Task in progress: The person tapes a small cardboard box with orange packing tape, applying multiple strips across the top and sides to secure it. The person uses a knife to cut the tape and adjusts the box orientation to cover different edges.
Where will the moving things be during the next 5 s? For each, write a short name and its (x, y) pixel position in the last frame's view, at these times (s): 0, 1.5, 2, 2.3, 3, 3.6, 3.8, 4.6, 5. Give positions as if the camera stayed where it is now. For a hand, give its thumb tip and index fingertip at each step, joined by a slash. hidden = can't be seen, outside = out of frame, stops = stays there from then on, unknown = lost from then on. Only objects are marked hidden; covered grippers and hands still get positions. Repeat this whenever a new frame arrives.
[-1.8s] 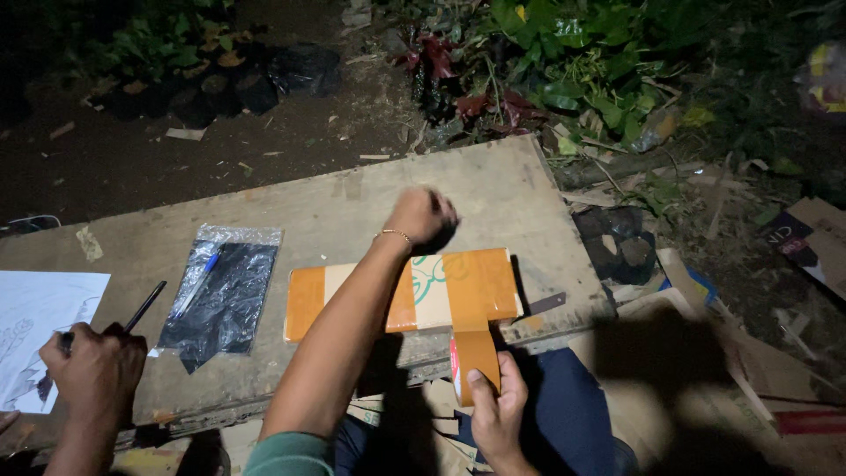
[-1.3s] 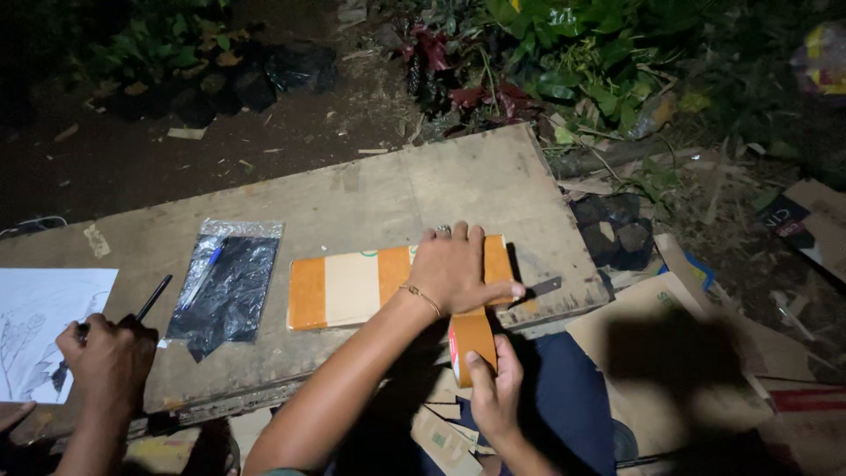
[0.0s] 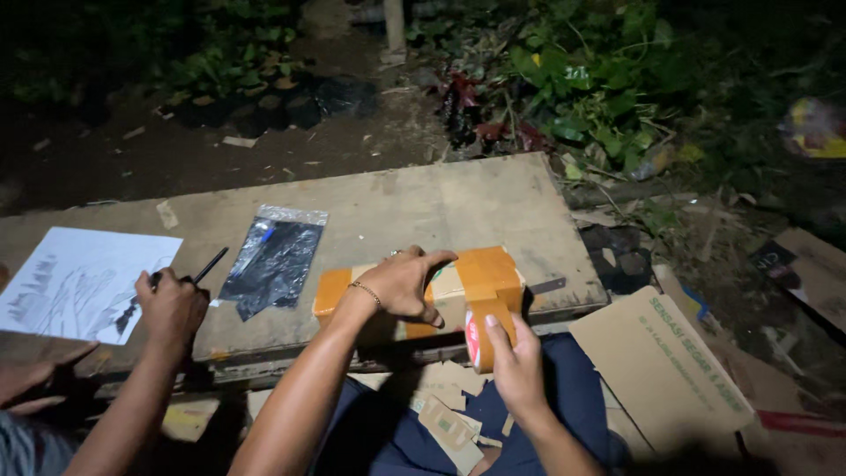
small cardboard box with orange tape: (420, 294) (408, 280) (409, 280) (410, 281) (409, 291) (407, 282) stops
roll of orange packing tape: (490, 335) (470, 277) (486, 345) (485, 360) (483, 342) (470, 284) (475, 291) (485, 348) (482, 345)
left hand: (434, 326)/(450, 256) (451, 298)/(421, 239) (451, 301)/(419, 242) (451, 302)/(420, 240) (443, 316)/(417, 274) (435, 285)/(419, 240) (452, 314)/(422, 241) stops
right hand: (492, 319)/(482, 314) (472, 285)/(465, 282) (490, 326)/(475, 336) (488, 342)/(474, 348) (489, 323)/(473, 333) (475, 285)/(469, 275) (484, 283)/(469, 286) (489, 331)/(477, 333) (486, 329)/(473, 337)

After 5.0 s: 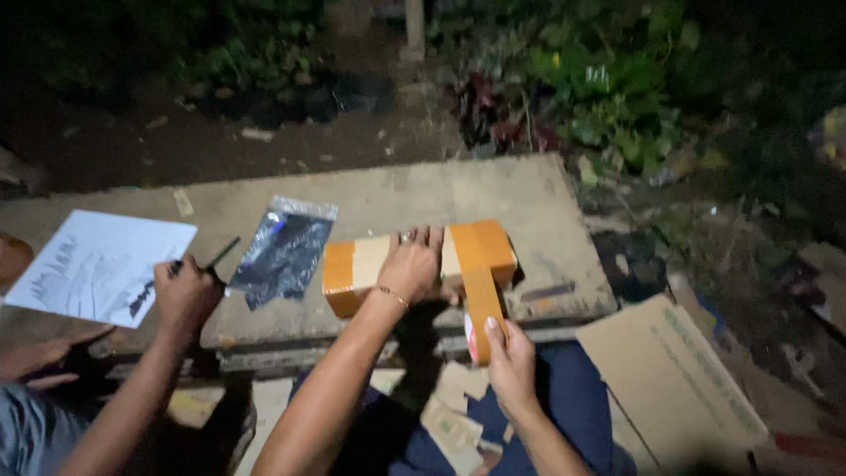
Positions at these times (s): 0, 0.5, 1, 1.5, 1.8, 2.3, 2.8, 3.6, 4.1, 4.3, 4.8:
roll of orange packing tape: (485, 335) (489, 303) (482, 272) (477, 320) (477, 325) (486, 293) (476, 257) (481, 325) (481, 289) (475, 263) (481, 289)
left hand: (455, 301)/(436, 228) (454, 286)/(437, 238) (446, 295)/(432, 219) (446, 287)/(430, 217) (444, 299)/(430, 226) (454, 282)/(435, 246) (446, 300)/(428, 224) (453, 295)/(430, 225) (453, 278)/(439, 256) (453, 270)/(431, 224) (452, 275)/(427, 217)
right hand: (491, 319)/(477, 326) (493, 276)/(477, 282) (493, 248)/(475, 254) (481, 296)/(468, 303) (482, 303)/(470, 306) (491, 271)/(478, 275) (486, 251)/(475, 249) (486, 303)/(470, 305) (485, 270)/(473, 272) (480, 248)/(467, 249) (486, 266)/(473, 265)

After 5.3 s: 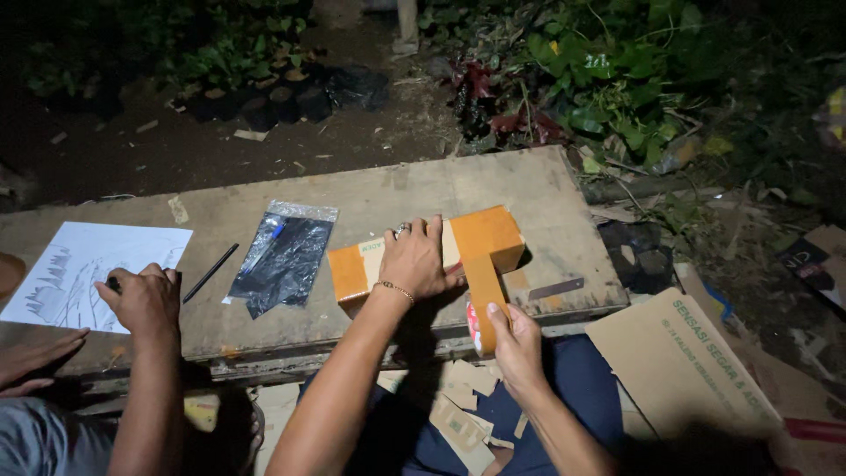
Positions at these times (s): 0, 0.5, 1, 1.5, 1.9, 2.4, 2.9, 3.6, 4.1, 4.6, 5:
small cardboard box with orange tape: (427, 259) (439, 300) (429, 285) (428, 283) (430, 284) (437, 291) (438, 272) (432, 257) (435, 257) (442, 277) (446, 274)
roll of orange packing tape: (489, 327) (503, 345) (484, 292) (493, 326) (495, 349) (496, 355) (494, 293) (486, 264) (492, 325) (495, 337) (489, 298)
left hand: (459, 283)/(435, 220) (470, 315)/(435, 282) (450, 299)/(426, 242) (454, 316)/(428, 245) (455, 319)/(429, 244) (460, 320)/(437, 255) (457, 284)/(435, 237) (455, 287)/(430, 221) (456, 285)/(430, 222) (463, 307)/(436, 251) (455, 277)/(447, 260)
right hand: (492, 305)/(478, 310) (510, 317)/(492, 322) (490, 289)/(480, 282) (504, 312)/(485, 308) (502, 338)/(487, 344) (502, 338)/(486, 342) (498, 275)/(487, 271) (499, 247)/(489, 262) (501, 309)/(486, 316) (504, 313)/(486, 320) (493, 279)/(482, 278)

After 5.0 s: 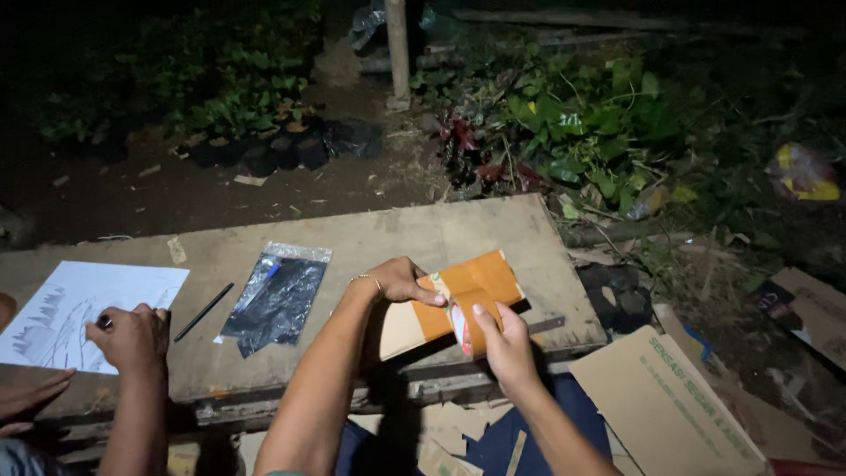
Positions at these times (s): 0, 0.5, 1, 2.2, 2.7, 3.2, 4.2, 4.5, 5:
small cardboard box with orange tape: (434, 303) (423, 293) (431, 313) (437, 319) (443, 329) (437, 309) (432, 309) (433, 310) (443, 324)
roll of orange packing tape: (475, 324) (466, 299) (470, 337) (477, 415) (482, 407) (469, 322) (471, 387) (469, 389) (476, 383)
left hand: (442, 305)/(435, 290) (443, 332)/(412, 259) (443, 360)/(430, 277) (455, 359)/(431, 282) (457, 364)/(432, 309) (442, 306)/(417, 295) (441, 344)/(420, 271) (440, 347)/(422, 273) (440, 356)/(423, 302)
right hand: (477, 306)/(467, 306) (477, 302)/(464, 294) (472, 329)/(461, 325) (485, 390)/(467, 395) (489, 389)/(473, 387) (471, 322)/(464, 315) (480, 366)/(465, 370) (476, 371)/(463, 376) (485, 355)/(469, 368)

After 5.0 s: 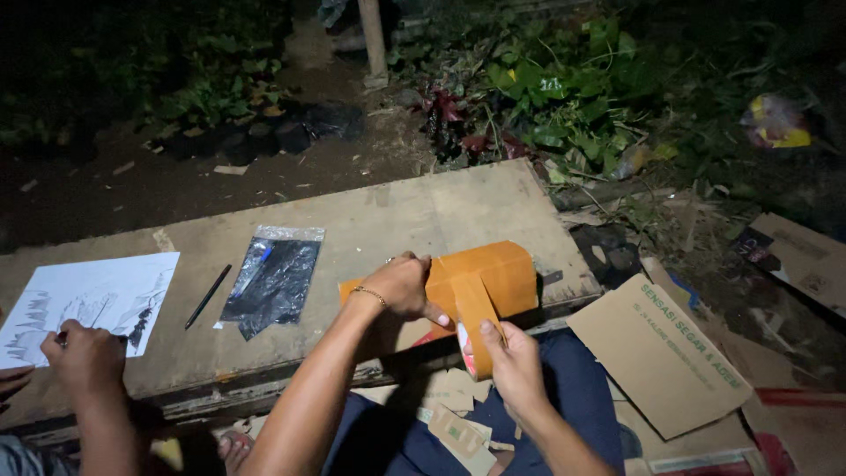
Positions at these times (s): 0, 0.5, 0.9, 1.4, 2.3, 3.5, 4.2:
small cardboard box with orange tape: (443, 296) (438, 282) (430, 282) (431, 280) (451, 288) (427, 273) (448, 296)
roll of orange packing tape: (478, 348) (458, 292) (461, 290) (470, 345) (476, 317) (462, 330) (471, 333)
left hand: (442, 326)/(422, 278) (422, 291)/(405, 250) (442, 318)/(412, 249) (439, 317)/(415, 250) (444, 305)/(420, 287) (434, 310)/(408, 244) (437, 327)/(421, 295)
right hand: (485, 320)/(471, 335) (460, 286)/(451, 279) (468, 278)/(453, 279) (475, 328)/(461, 336) (486, 290)/(465, 301) (471, 315)/(456, 318) (476, 306)/(459, 317)

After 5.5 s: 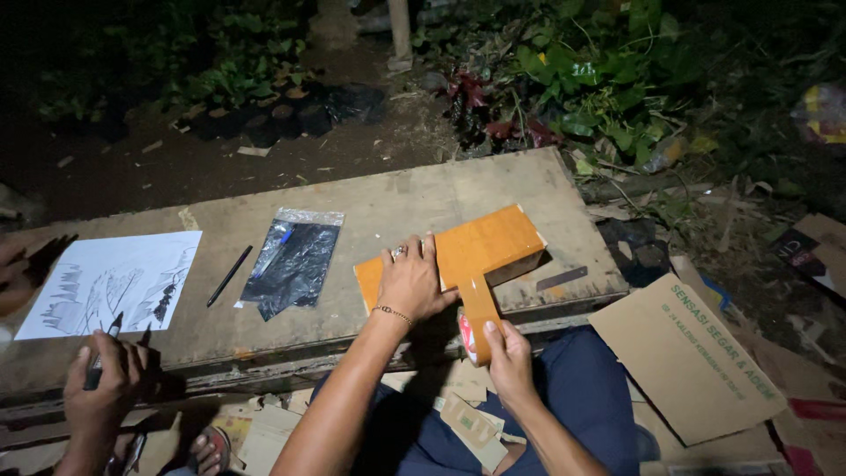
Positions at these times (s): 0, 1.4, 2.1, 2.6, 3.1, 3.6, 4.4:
small cardboard box with orange tape: (451, 259) (442, 252) (449, 258) (466, 294) (458, 267) (452, 262) (454, 276)
roll of orange packing tape: (480, 337) (453, 254) (473, 330) (488, 334) (457, 273) (458, 280) (470, 340)
left hand: (457, 295)/(424, 232) (443, 308)/(412, 234) (445, 296)/(416, 232) (453, 305)/(438, 278) (436, 292)/(408, 241) (444, 311)/(411, 245) (439, 313)/(413, 262)
right hand: (490, 322)/(473, 323) (464, 224)/(459, 250) (478, 309)/(468, 314) (491, 301)/(481, 317) (446, 231)/(440, 255) (466, 256)/(462, 267) (478, 310)/(469, 321)

